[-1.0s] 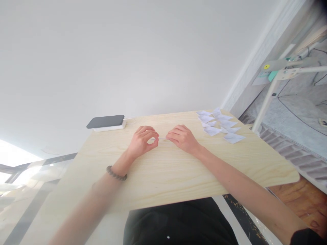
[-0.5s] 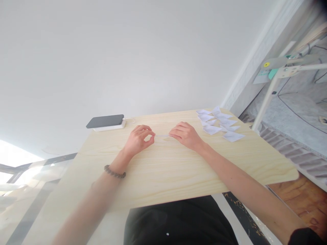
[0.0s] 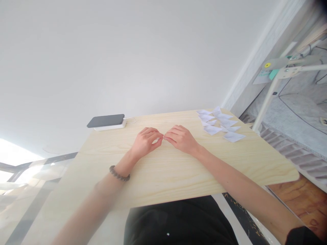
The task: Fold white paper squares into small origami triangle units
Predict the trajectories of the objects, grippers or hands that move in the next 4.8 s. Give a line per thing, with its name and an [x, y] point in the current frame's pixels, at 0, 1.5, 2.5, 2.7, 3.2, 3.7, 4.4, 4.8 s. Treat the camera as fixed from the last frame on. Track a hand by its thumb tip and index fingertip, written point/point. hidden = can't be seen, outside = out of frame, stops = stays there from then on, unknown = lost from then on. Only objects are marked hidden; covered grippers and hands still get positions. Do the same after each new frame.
left hand: [161, 140]/[163, 138] [157, 136]/[158, 136] [157, 137]/[160, 135] [153, 135]/[155, 133] [159, 135]/[158, 128] [159, 137]/[159, 131] [159, 136]/[160, 136] [158, 136]/[161, 135]
right hand: [167, 139]/[165, 139] [174, 133]/[171, 134] [170, 136]/[167, 135] [173, 133]/[172, 133] [171, 136]/[167, 134] [172, 132]/[172, 130] [171, 138]/[164, 138] [172, 136]/[163, 135]

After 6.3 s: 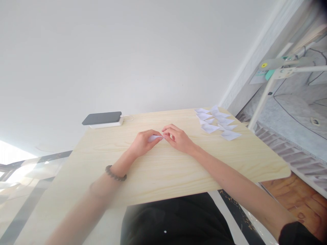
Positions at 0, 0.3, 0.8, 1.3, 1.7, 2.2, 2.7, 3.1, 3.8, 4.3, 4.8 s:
white folded origami paper: [156, 137] [152, 140] [154, 139] [160, 132] [159, 131] [158, 135] [149, 145] [149, 147] [153, 144] [156, 141] [158, 135]
left hand: [161, 138]/[162, 137] [159, 136]/[159, 136] [160, 138]/[160, 137] [157, 137]/[160, 130] [156, 134]/[159, 128] [159, 136]/[159, 135] [158, 138]/[159, 140] [159, 139]/[159, 142] [160, 143]/[161, 144] [160, 140]/[160, 138] [159, 138]/[157, 140]
right hand: [165, 137]/[164, 136] [165, 137]/[161, 136] [164, 138]/[162, 139] [168, 133]/[166, 134] [168, 132]/[166, 133] [166, 135]/[164, 132] [164, 142]/[160, 142] [164, 142]/[161, 140] [165, 144]/[166, 149] [165, 141]/[168, 146] [168, 137]/[169, 142]

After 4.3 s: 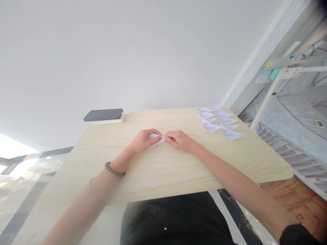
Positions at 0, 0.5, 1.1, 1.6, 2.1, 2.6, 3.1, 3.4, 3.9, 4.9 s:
white folded origami paper: [157, 139] [159, 132] [163, 131] [163, 126] [166, 128] [166, 130] stops
left hand: [161, 138]/[161, 136] [160, 136]/[159, 138] [160, 134]/[160, 130] [156, 130]/[154, 129] [159, 132]/[154, 130] [158, 131]/[157, 128] [158, 130]/[159, 127] [157, 131]/[159, 129] [157, 130]/[159, 131] [156, 132]/[155, 130]
right hand: [167, 139]/[169, 144] [170, 135]/[170, 140] [171, 131]/[170, 133] [172, 129]/[170, 132] [171, 130]/[170, 132] [171, 133]/[170, 129] [171, 132]/[169, 129] stops

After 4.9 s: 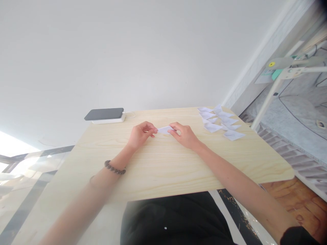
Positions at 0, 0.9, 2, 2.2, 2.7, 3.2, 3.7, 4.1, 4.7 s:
white folded origami paper: [165, 130] [166, 132] [165, 130] [165, 130] [163, 132] [162, 136] [159, 142] [161, 137] [166, 127]
left hand: [157, 131]/[155, 129] [159, 133]/[160, 134] [158, 134]/[158, 136] [159, 134]/[157, 138] [159, 135]/[158, 140] [161, 137]/[158, 144] [161, 134]/[160, 138] [161, 133]/[161, 130] [158, 130]/[161, 135]
right hand: [170, 131]/[168, 128] [170, 132]/[168, 128] [173, 129]/[171, 134] [173, 129]/[171, 133] [171, 131]/[171, 137] [168, 135]/[168, 140] [166, 139]/[167, 143] [167, 135]/[167, 138] [173, 127]/[173, 132]

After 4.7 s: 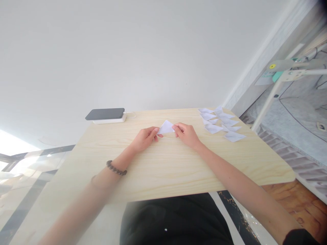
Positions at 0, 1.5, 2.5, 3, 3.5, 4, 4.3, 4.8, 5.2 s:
white folded origami paper: [167, 128] [166, 129] [165, 131] [165, 133] [166, 130] [165, 129] [171, 132] [168, 136] [163, 139]
left hand: [159, 130]/[162, 136] [160, 134]/[158, 135] [158, 134]/[156, 135] [161, 133]/[157, 135] [165, 137]/[163, 122] [166, 138]/[162, 123] [168, 140]/[167, 126] [165, 129]/[168, 139] [163, 131]/[162, 138]
right hand: [174, 127]/[173, 132] [173, 131]/[172, 135] [172, 132]/[171, 137] [172, 133]/[169, 135] [171, 133]/[171, 136] [171, 134]/[168, 134] [174, 134]/[174, 137] [170, 135]/[172, 140] [169, 136]/[170, 136]

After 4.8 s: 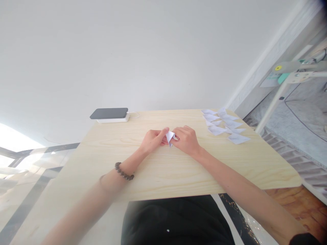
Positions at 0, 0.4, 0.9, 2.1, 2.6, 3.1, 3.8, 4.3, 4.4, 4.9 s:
white folded origami paper: [171, 137] [166, 139] [164, 138] [164, 138] [166, 136] [165, 138] [165, 138] [164, 135] stops
left hand: [168, 129]/[170, 139] [166, 131]/[165, 138] [164, 131]/[164, 137] [164, 130]/[165, 132] [165, 134]/[165, 128] [165, 139]/[167, 133] [161, 136]/[166, 133] [160, 132]/[164, 129] stops
right hand: [173, 136]/[175, 140] [171, 136]/[173, 136] [174, 136]/[169, 136] [170, 135]/[173, 141] [172, 133]/[176, 139] [171, 135]/[167, 134] [170, 135]/[166, 133] [168, 131]/[165, 130] [168, 130]/[165, 129] [169, 132]/[166, 132]

